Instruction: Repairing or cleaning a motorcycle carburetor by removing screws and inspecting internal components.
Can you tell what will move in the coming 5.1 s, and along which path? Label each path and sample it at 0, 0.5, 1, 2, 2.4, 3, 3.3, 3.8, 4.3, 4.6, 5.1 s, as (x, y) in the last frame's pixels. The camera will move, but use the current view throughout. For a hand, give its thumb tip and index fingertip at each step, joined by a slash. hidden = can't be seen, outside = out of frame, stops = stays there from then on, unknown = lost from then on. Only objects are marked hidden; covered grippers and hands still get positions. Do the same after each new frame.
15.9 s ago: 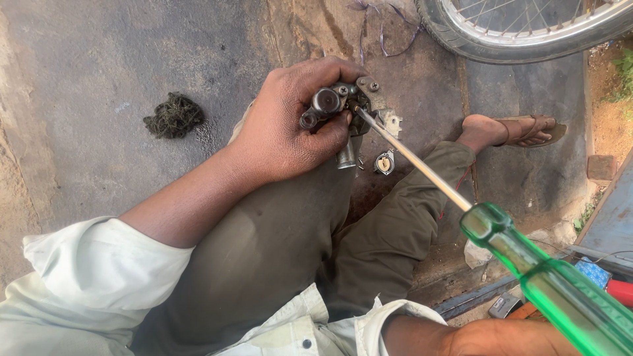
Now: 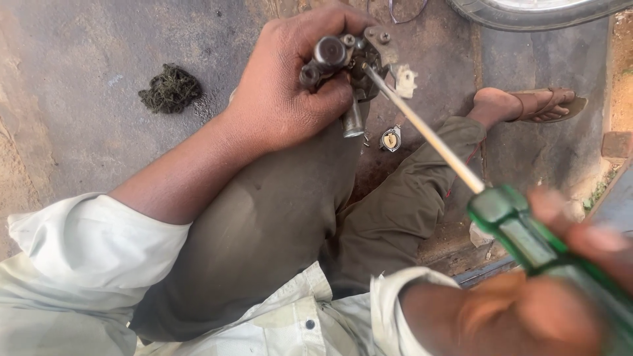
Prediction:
metal carburetor body: (344, 71) (344, 83) (342, 85) (294, 63) (363, 88) (336, 75) (349, 85) (365, 94) (372, 100) (371, 105) (367, 107)
green-handled screwdriver: hidden hidden (519, 211) (340, 157) (332, 181) stops
metal float bowl: (391, 139) (391, 139) (391, 139) (391, 139) (397, 136) (395, 124) (391, 124) (389, 128) (399, 130) stops
cream plastic float: (390, 140) (390, 140) (390, 140) (390, 140) (397, 136) (399, 130) (400, 127) (403, 118) (426, 105) stops
brass jet tube: hidden hidden hidden hidden hidden (356, 121) (361, 132) (370, 150) (375, 159) stops
left hand: (340, 81)/(361, 38) (339, 91)/(360, 44) (338, 96)/(358, 49) (332, 60)/(324, 23) (356, 19)/(365, 58) (306, 19)/(370, 63) (319, 24)/(371, 63) (355, 40)/(387, 70) (365, 48)/(390, 69) (374, 62)/(392, 75) (370, 67)/(386, 82)

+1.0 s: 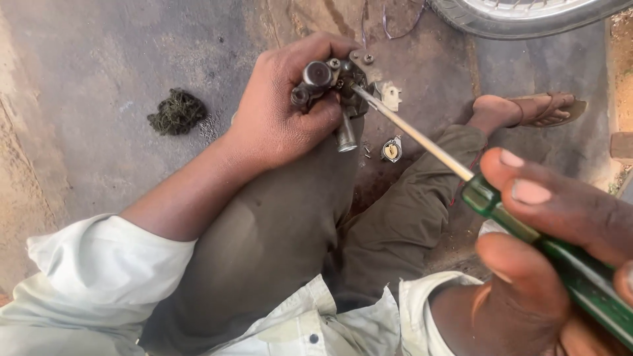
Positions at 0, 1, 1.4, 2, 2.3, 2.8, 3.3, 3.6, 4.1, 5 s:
metal carburetor body: (333, 89) (287, 69) (356, 91) (331, 80) (343, 89) (359, 97) (366, 103) (364, 107) (361, 109) (370, 89)
green-handled screwdriver: (490, 198) (341, 161) (333, 184) stops
metal float bowl: (392, 150) (392, 150) (396, 137) (392, 126) (388, 125) (386, 130) (394, 130) stops
cream plastic float: (391, 151) (391, 151) (396, 138) (397, 132) (397, 128) (399, 119) (417, 105) stops
brass jet tube: hidden hidden hidden (357, 125) (363, 136) (372, 153) (378, 163) (379, 161) (379, 159) (410, 124)
left hand: (329, 100)/(346, 54) (322, 65)/(316, 31) (345, 25)/(358, 63) (299, 27)/(364, 67) (311, 32)/(363, 67) (346, 45)/(379, 73) (356, 53)/(382, 72) (365, 66)/(385, 78) (362, 71)/(379, 84) (362, 59)/(393, 70)
right hand: (531, 228)/(512, 202) (325, 170)/(331, 164) (367, 151)/(392, 133) (377, 135)/(363, 125) (365, 129)/(357, 132) (373, 137)/(369, 143) (378, 161)/(377, 155) (378, 161)/(379, 154) (378, 161)/(380, 152) (417, 131)/(439, 127)

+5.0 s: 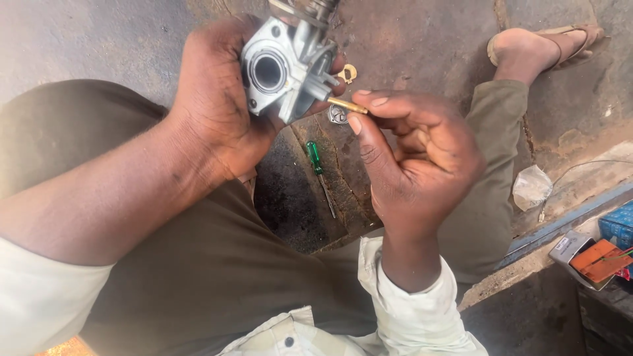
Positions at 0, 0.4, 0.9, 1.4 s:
metal carburetor body: (287, 64) (300, 67) (312, 80) (316, 74)
brass jet tube: (347, 105) (342, 100) (345, 119) (351, 116)
left hand: (260, 25)/(313, 31) (276, 27)/(316, 34) (300, 45)/(337, 20) (304, 45)/(339, 13)
right hand: (362, 112)/(386, 103) (344, 108)/(359, 98) (358, 116)/(348, 124) (372, 122)/(349, 129)

